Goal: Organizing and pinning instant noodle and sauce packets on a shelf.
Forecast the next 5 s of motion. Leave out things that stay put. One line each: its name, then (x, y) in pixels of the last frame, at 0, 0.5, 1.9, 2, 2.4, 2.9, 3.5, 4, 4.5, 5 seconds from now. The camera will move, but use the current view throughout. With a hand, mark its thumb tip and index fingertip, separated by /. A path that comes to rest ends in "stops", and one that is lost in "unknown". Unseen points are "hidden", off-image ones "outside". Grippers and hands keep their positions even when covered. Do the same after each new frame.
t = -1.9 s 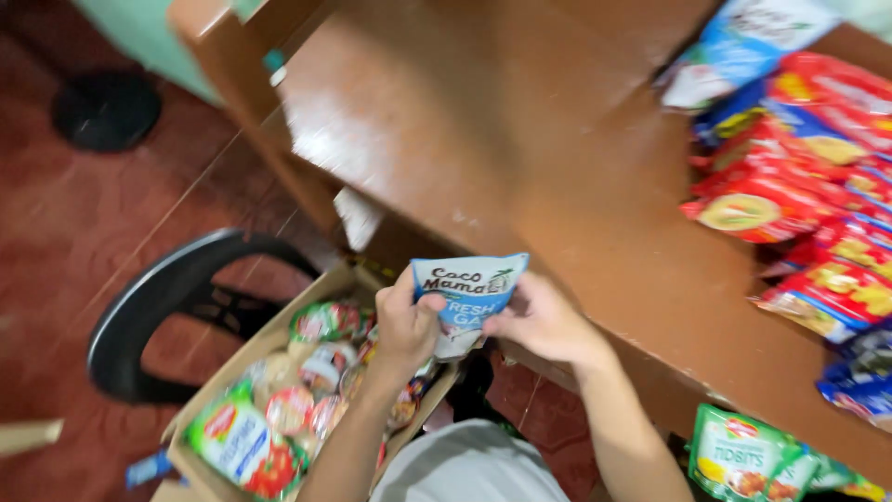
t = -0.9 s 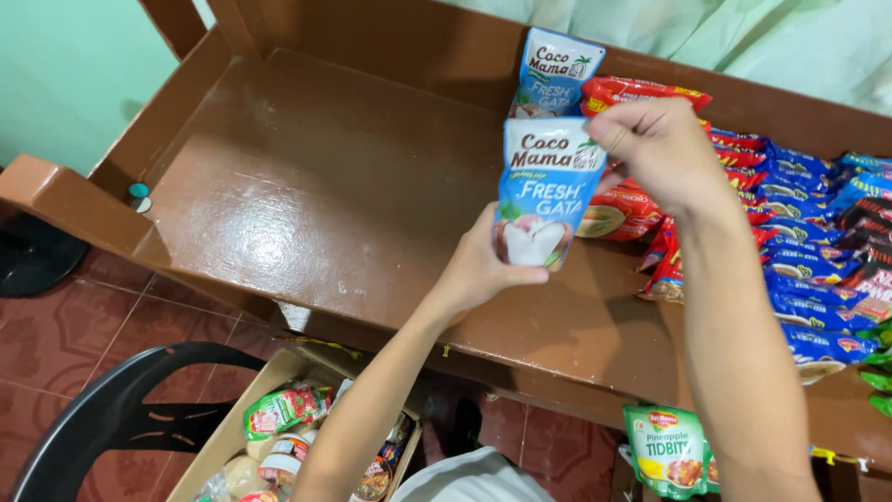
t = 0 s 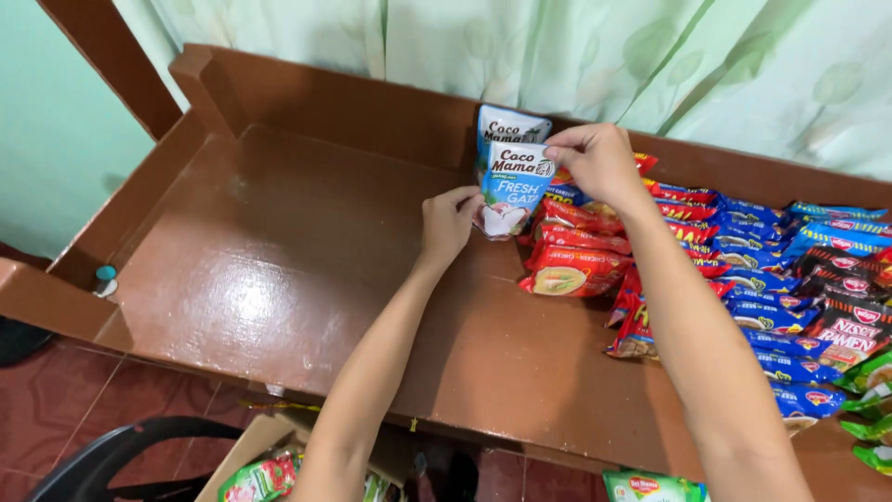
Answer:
blue Coco Mama Fresh Gata pouch: (514, 188) (505, 182) (500, 167) stops
green and white GoodNom Fresh Gata pouch: (357, 479) (357, 479) (357, 479) (357, 479) (357, 479) (357, 479) (335, 456) outside outside outside
left hand: (480, 196)/(481, 190) (473, 192)/(467, 183) (394, 263)/(387, 229) (344, 283)/(344, 252) (235, 451)/(225, 436) outside outside outside outside outside
right hand: (549, 152)/(546, 148) (544, 147)/(543, 139) (405, 257)/(397, 233) (365, 297)/(345, 273) (269, 463)/(253, 463) outside (358, 471)/(362, 466) outside outside outside

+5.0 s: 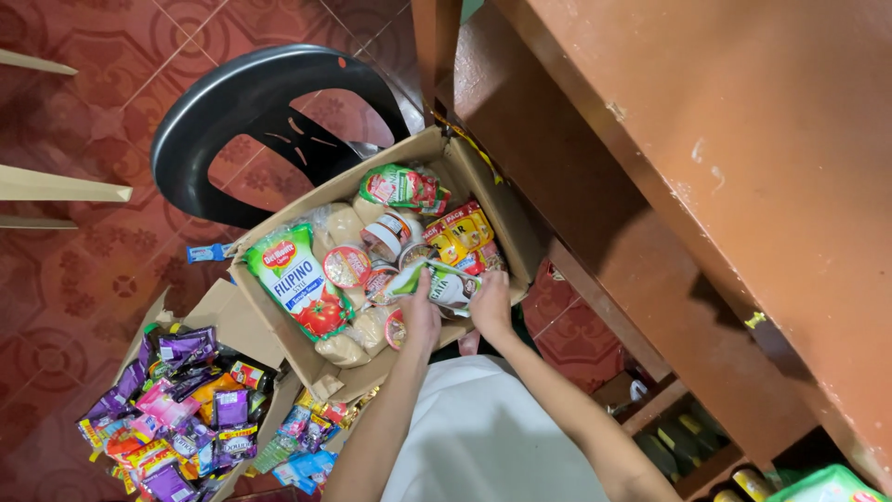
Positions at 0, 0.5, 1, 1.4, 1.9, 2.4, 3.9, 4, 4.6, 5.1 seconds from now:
green and white GoodNom Fresh Gata pouch: (438, 286) (461, 268) (808, 294) outside outside outside outside outside outside outside
left hand: (425, 272)/(422, 263) (480, 247)/(471, 237) (730, 255)/(722, 231) outside outside outside outside outside outside outside
right hand: (484, 282)/(483, 277) (472, 319)/(496, 261) (701, 340)/(733, 305) outside outside outside outside outside outside outside

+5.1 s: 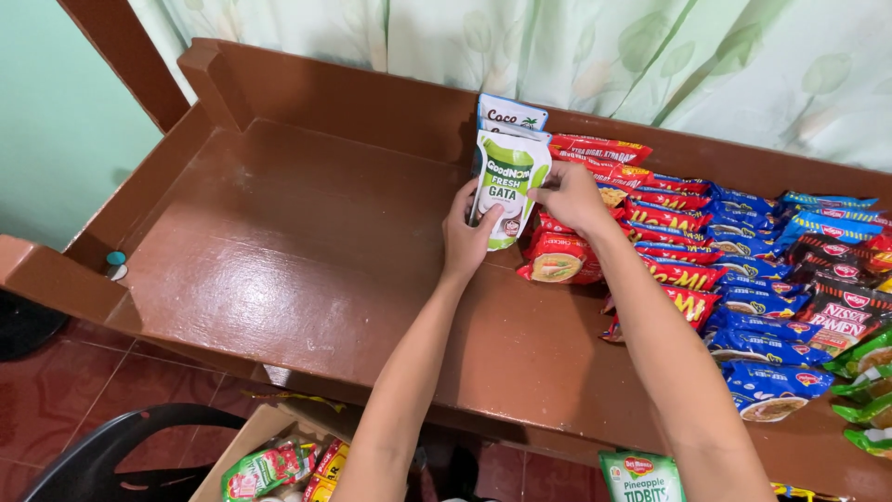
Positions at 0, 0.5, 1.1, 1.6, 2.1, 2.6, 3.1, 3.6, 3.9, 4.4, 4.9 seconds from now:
green and white GoodNom Fresh Gata pouch: (506, 188) (500, 188) (487, 207) (496, 196) (507, 195) (507, 195) (507, 197) (507, 182) stops
left hand: (500, 207)/(481, 181) (489, 204)/(479, 179) (479, 210)/(493, 196) (487, 205)/(474, 190) (494, 206)/(485, 194) (495, 205)/(484, 192) (491, 233)/(483, 196) (490, 219)/(476, 194) (490, 226)/(478, 199) (489, 230)/(480, 187) (428, 254)/(425, 214)
right hand: (529, 194)/(526, 179) (517, 204)/(529, 194) (495, 211)/(489, 200) (525, 187)/(527, 175) (538, 181)/(540, 176) (537, 179)/(541, 177) (535, 192)/(539, 181) (541, 178)/(549, 176) (539, 183)/(548, 179) (538, 200)/(548, 173) (543, 208)/(571, 185)

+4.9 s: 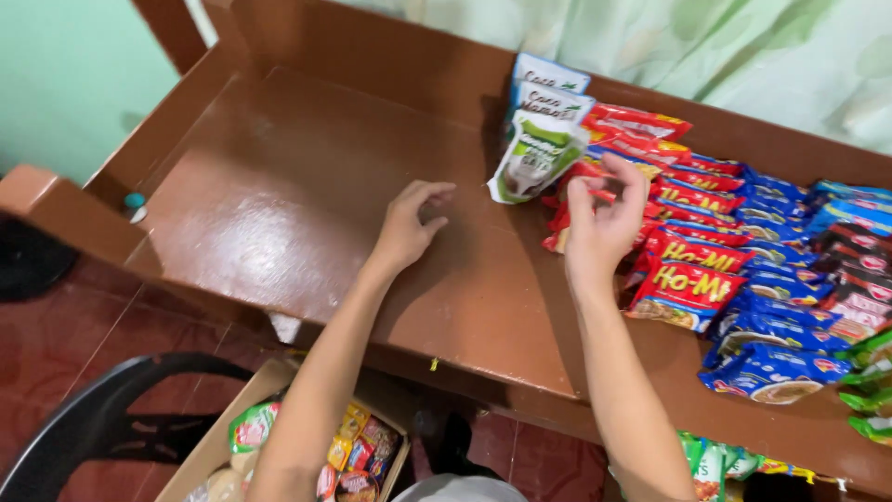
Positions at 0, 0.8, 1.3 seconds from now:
left hand: (447, 225)/(446, 184) (186, 457)/(162, 450) outside
right hand: (569, 183)/(600, 161) (287, 402)/(279, 379) (353, 465)/(346, 448)

